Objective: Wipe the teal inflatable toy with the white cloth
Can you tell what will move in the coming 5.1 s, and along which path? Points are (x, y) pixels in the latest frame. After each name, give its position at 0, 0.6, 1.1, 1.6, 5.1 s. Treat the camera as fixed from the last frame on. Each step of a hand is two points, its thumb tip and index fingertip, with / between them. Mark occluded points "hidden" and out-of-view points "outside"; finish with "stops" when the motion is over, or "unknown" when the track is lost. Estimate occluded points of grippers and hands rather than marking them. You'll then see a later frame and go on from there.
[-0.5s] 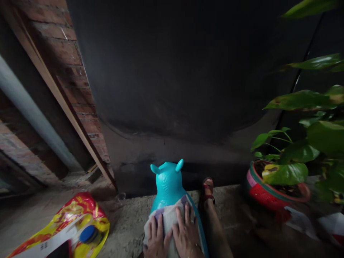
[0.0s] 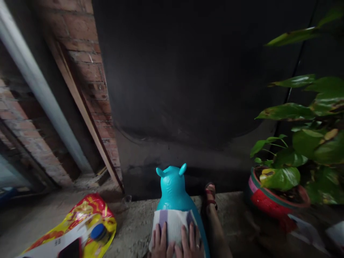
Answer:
white cloth with purple stripes: (175, 230) (172, 223) (173, 225) (173, 232) (174, 220)
left hand: (170, 242)/(166, 226) (166, 227)/(161, 215) (167, 234)/(165, 221) (168, 240)/(166, 224) (167, 224)/(161, 212)
right hand: (178, 242)/(182, 228) (170, 233)/(168, 220) (169, 238)/(170, 224) (171, 241)/(170, 231) (174, 222)/(177, 207)

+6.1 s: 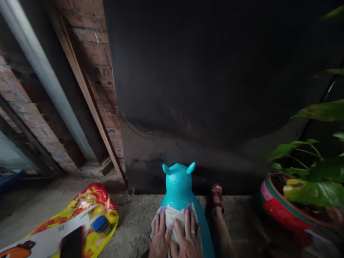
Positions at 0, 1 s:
white cloth with purple stripes: (175, 225) (175, 235)
left hand: (167, 226)/(164, 213) (168, 244)/(169, 235)
right hand: (172, 240)/(174, 221) (179, 238)/(179, 223)

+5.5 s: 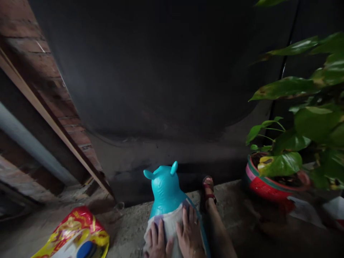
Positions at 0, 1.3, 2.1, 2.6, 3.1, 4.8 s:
white cloth with purple stripes: (171, 228) outside outside outside (171, 244) (174, 241)
right hand: (180, 222)/(183, 207) outside outside (206, 256)/(199, 247) (180, 236)/(185, 221) (175, 248)/(179, 228)

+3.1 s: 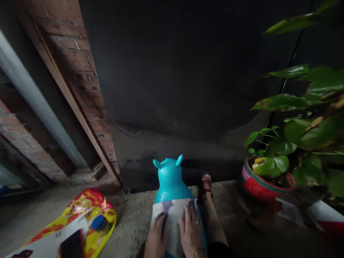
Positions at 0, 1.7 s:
left hand: (165, 226)/(163, 215) (169, 238)/(166, 223)
right hand: (182, 217)/(186, 207) (176, 227)/(180, 213)

